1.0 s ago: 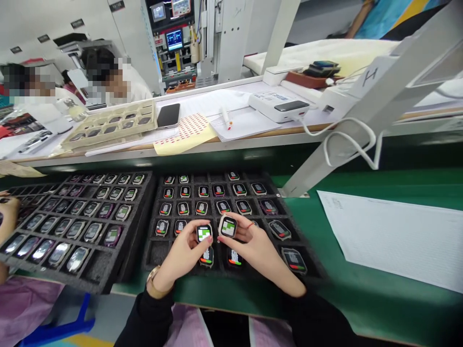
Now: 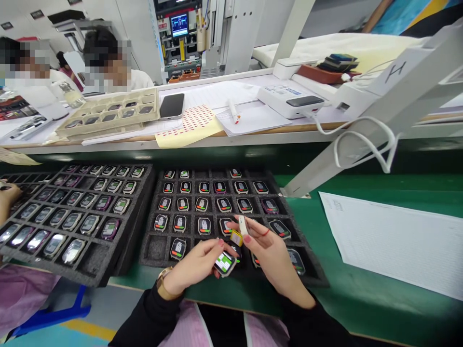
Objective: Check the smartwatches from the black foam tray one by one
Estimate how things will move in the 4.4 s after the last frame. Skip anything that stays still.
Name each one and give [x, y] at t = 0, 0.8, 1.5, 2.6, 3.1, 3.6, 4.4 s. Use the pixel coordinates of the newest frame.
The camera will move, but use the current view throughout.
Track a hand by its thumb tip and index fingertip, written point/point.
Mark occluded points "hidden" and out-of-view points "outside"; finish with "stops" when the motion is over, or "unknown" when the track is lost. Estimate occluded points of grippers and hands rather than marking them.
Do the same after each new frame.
smartwatch with green and white screen: [225, 262] [223, 267] [224, 264] [216, 268] [213, 264] [217, 260] [223, 255]
smartwatch with pale silver case: [241, 229] [238, 255] [237, 257] [231, 258] [234, 251] stops
left hand: [229, 239]/[239, 256] [226, 240]/[233, 262] [228, 243]/[235, 258] [221, 247]/[222, 270] [110, 248]/[115, 220] unknown
right hand: [240, 233]/[236, 217] [230, 268]/[227, 238] [230, 267]/[225, 237] [231, 263]/[224, 241] [231, 257]/[227, 231] [233, 257]/[231, 232] [233, 258]/[226, 233]

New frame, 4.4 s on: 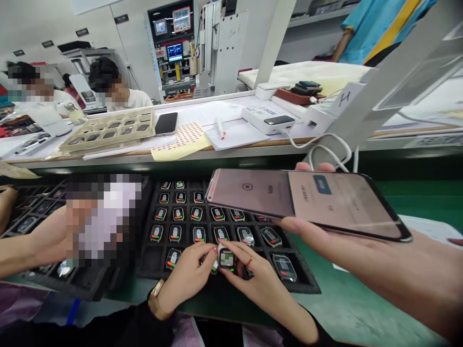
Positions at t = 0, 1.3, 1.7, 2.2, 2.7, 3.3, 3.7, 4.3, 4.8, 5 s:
smartwatch with green and white screen: [215, 263] [207, 246] [211, 247] [211, 243] [212, 244] [214, 244] [207, 241] [204, 241] [193, 217] [188, 212]
smartwatch with pale silver case: [226, 258] [233, 241] [230, 244] [231, 243] [231, 242] [231, 241] [231, 241] [228, 245] [240, 218] [217, 207]
left hand: [216, 249]/[220, 265] [224, 252]/[222, 240] [225, 252]/[225, 244] [221, 250]/[225, 239] [220, 254]/[228, 235] [224, 253]/[221, 227] [218, 253]/[210, 227] [212, 254]/[207, 230] [213, 220]/[212, 209] [207, 211]/[209, 197]
right hand: [225, 266]/[217, 240] [240, 236]/[223, 238] [233, 241]/[220, 242] [233, 238]/[221, 241] [233, 236]/[219, 238] [235, 242]/[227, 235] [225, 248]/[226, 225] [226, 240]/[222, 234] [240, 209]/[226, 202] [221, 195]/[206, 189]

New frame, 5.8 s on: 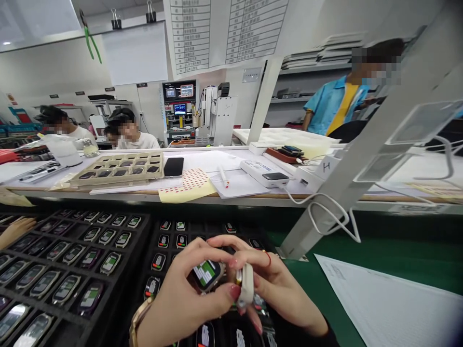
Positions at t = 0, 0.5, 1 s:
left hand: [236, 287]/[236, 265] [241, 285]/[236, 266] [237, 279]/[225, 273]
right hand: [248, 276]/[230, 268] [244, 263]/[228, 257] [241, 270]/[222, 265]

